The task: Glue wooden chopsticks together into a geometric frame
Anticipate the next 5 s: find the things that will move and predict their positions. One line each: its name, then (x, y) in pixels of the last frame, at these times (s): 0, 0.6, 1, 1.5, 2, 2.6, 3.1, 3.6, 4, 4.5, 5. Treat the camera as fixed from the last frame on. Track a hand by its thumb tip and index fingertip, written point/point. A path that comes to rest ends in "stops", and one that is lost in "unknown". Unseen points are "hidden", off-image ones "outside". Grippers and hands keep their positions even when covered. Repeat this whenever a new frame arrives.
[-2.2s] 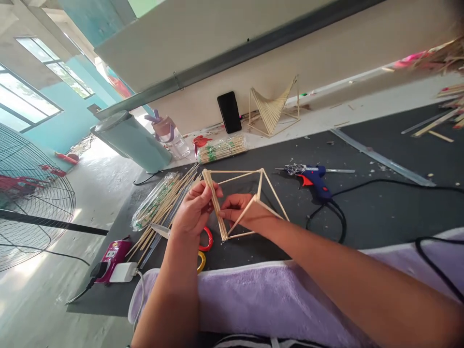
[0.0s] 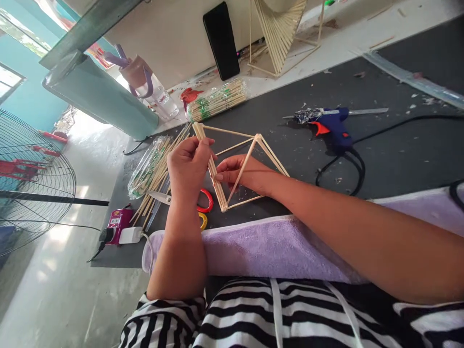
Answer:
left hand: (207, 140)/(214, 144) (224, 167)/(215, 163) unknown

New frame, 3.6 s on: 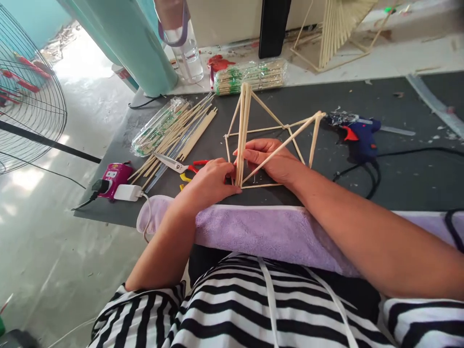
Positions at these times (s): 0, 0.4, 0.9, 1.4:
wooden chopstick geometric frame: (268, 138) (264, 146) (263, 151) (263, 153)

